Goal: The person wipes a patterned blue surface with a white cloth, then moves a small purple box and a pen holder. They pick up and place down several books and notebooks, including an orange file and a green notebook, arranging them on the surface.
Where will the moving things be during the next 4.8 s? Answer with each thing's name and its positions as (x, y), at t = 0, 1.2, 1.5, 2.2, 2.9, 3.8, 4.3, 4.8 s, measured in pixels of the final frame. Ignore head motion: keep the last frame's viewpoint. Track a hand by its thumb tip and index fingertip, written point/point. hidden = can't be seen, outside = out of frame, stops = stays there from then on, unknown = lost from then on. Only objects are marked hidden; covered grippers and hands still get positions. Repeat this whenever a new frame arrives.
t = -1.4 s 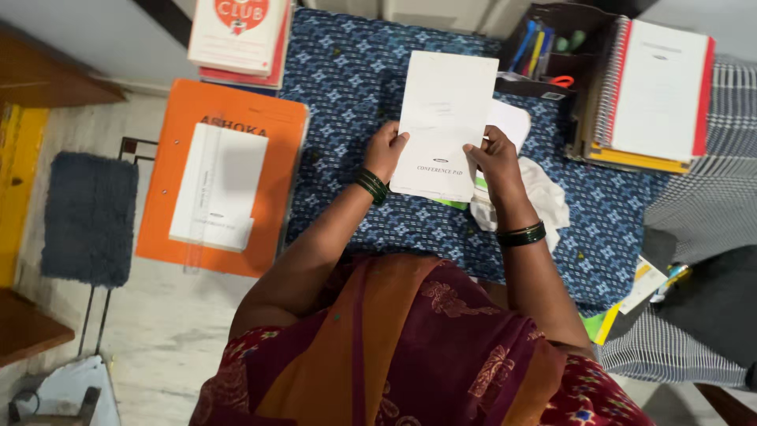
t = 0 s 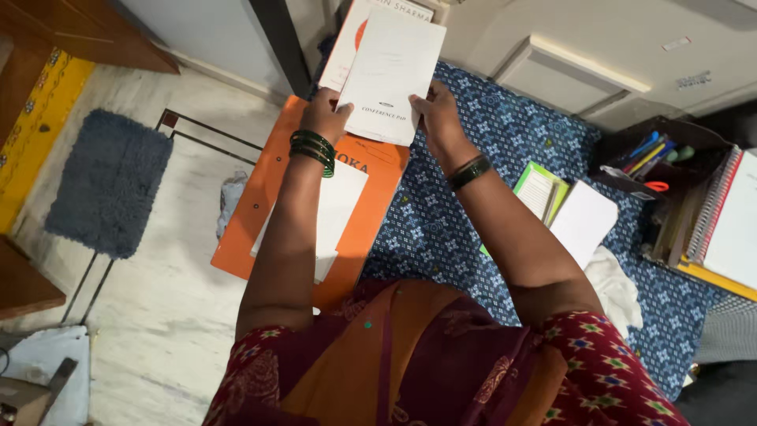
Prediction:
white conference pad: (392, 76) (368, 58) (366, 53) (393, 62) stops
white cloth: (613, 290) (613, 290) (613, 290) (613, 290) (613, 290) (621, 317) (634, 333) (649, 340)
left hand: (349, 106)/(339, 99) (319, 90)/(311, 76) (314, 85)/(306, 75) (469, 162)/(471, 154) (543, 227)/(548, 220) (515, 234)/(522, 211) (495, 210)/(499, 191) (541, 232)/(544, 218)
right hand: (413, 94)/(414, 85) (373, 127)/(374, 97) (367, 132)/(371, 89) (465, 195)/(478, 162) (582, 227)/(616, 214) (605, 272)/(608, 259) (631, 288)/(631, 278) (579, 263)/(594, 251)

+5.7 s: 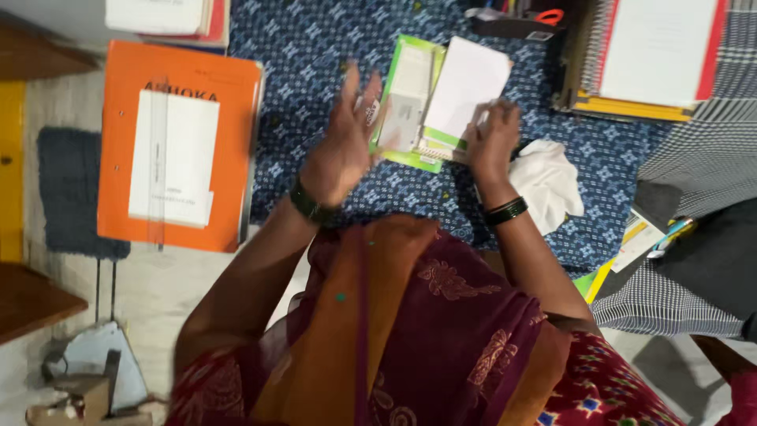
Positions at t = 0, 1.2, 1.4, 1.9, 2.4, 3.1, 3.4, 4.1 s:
white notepads with green edge: (466, 92) (456, 126) (456, 126) (456, 126) (456, 126) (456, 126) (456, 126) (461, 94)
left hand: (388, 152)/(373, 82) (352, 159)/(345, 127) (356, 151)/(357, 115) (361, 158)/(366, 119) (370, 156)/(367, 119) (372, 153)/(367, 116) (368, 142)/(362, 123) (386, 142)/(366, 96)
right hand: (472, 127)/(481, 109) (423, 274)/(408, 263) (348, 282)/(328, 264) (431, 232)/(432, 210) (449, 227)/(461, 205) (457, 223)/(474, 182) (458, 220)/(463, 192) (477, 127)/(497, 118)

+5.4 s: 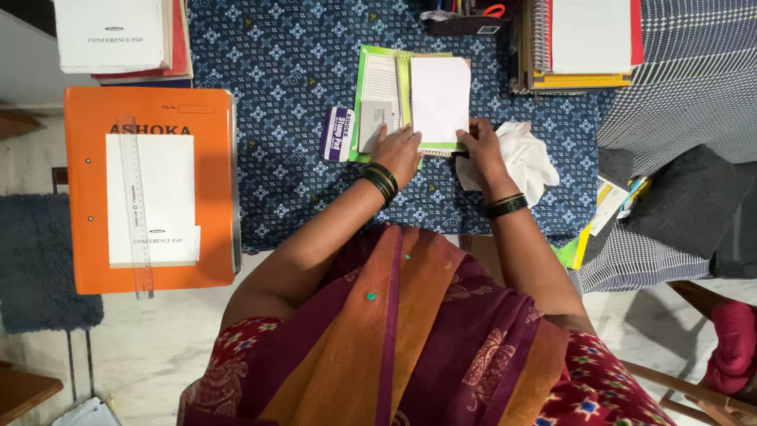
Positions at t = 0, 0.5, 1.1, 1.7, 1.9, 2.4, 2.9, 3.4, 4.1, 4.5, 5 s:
white notepads with green edge: (440, 103) (442, 109) (462, 105) (439, 99) (437, 96) (433, 97) (431, 97) (433, 103) (434, 101) (415, 107) (367, 136)
left hand: (419, 153)/(418, 134) (417, 155)/(415, 138) (414, 153)/(412, 141) (415, 145)/(410, 113) (411, 134)/(399, 96) (404, 127)/(398, 99) (402, 129)/(404, 112) (409, 139)/(410, 130) (409, 140)/(409, 130) (397, 122)/(374, 101) (351, 139)/(348, 124)
right hand: (457, 128)/(460, 122) (458, 137)/(462, 131) (479, 135)/(482, 125) (461, 127)/(463, 116) (461, 129)/(460, 116) (461, 133)/(457, 116) (461, 137)/(457, 116) (460, 136)/(458, 122) (458, 123)/(453, 129) (443, 139)/(436, 137) (395, 172)/(390, 167)

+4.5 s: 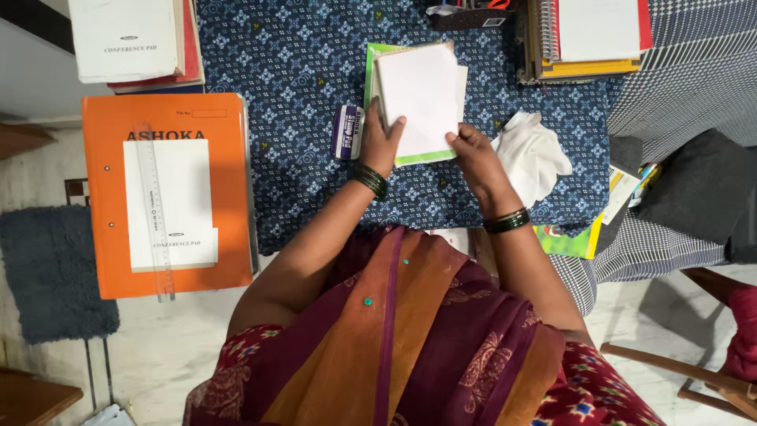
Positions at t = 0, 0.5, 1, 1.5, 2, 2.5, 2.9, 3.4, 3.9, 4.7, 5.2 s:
white notepads with green edge: (419, 103) (373, 133) (343, 141) (343, 140) (347, 140) (335, 122) (320, 124) (319, 113) (317, 99) (348, 124) hidden
spiral notepad with colourful swirl: hidden (440, 104) (442, 103) (448, 80) (426, 115) (362, 154) (346, 146) (336, 146) (333, 148) (351, 152) (380, 154)
left hand: (402, 119)/(379, 98) (357, 137)/(353, 122) (331, 143)/(325, 132) (330, 143)/(325, 135) (334, 142)/(332, 135) (332, 140)/(331, 132) (316, 133)/(326, 129) (334, 141)/(327, 135) (320, 150)/(309, 132) (338, 160)/(322, 139) (367, 164)/(348, 147)
right hand: (448, 134)/(442, 132) (401, 169)/(395, 164) (444, 152)/(448, 127) (467, 122)/(466, 119) (484, 95)/(479, 97) (390, 116)/(385, 115) (358, 100)/(356, 97) (349, 114)/(337, 100) (351, 150)/(356, 119) (375, 161)/(377, 140) (404, 164)/(407, 146)

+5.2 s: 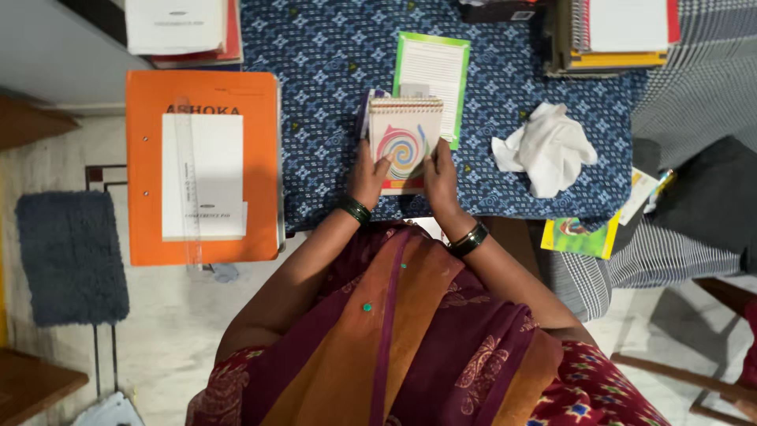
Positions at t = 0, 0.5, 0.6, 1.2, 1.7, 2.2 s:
spiral notepad with colourful swirl: (403, 146) (470, 143) (476, 141) (501, 115) (532, 96) (522, 98)
left hand: (389, 156)/(371, 138) (451, 154)/(443, 132) (456, 153)/(447, 131) (474, 130)/(471, 104) (502, 104)/(503, 87) (489, 99)/(493, 96)
right hand: (426, 157)/(430, 138) (496, 153)/(496, 137) (501, 150)/(498, 136) (528, 128)/(533, 103) (563, 110)/(567, 82) (554, 109)/(549, 97)

